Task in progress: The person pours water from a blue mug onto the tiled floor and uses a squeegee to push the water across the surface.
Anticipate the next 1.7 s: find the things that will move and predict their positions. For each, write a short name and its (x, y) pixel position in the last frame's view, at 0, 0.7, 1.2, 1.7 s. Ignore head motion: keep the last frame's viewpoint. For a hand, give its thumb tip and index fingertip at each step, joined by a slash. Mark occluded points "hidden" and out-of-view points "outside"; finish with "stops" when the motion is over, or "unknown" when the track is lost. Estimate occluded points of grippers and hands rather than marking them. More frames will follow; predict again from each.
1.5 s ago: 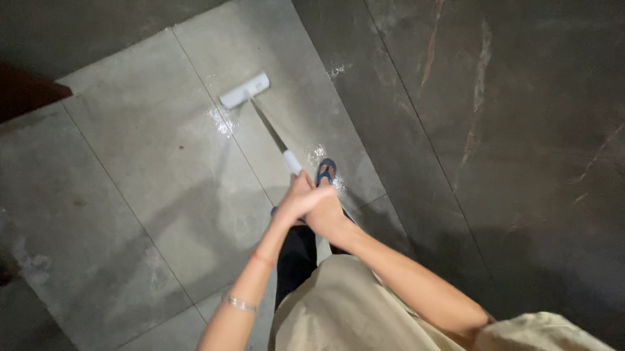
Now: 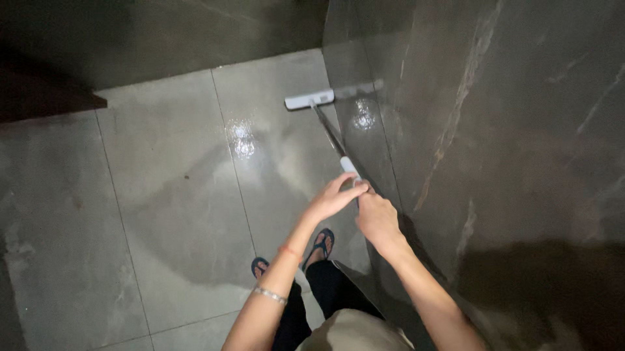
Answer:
white long-handled floor squeegee: (322, 120) (308, 103) (285, 111) (284, 117)
left hand: (362, 183)/(352, 172) (262, 156)/(262, 153) (268, 150)/(267, 146) (292, 160)/(287, 150)
right hand: (363, 206)/(359, 181) (333, 160)/(331, 156) (304, 171)/(302, 165) (299, 191)/(300, 181)

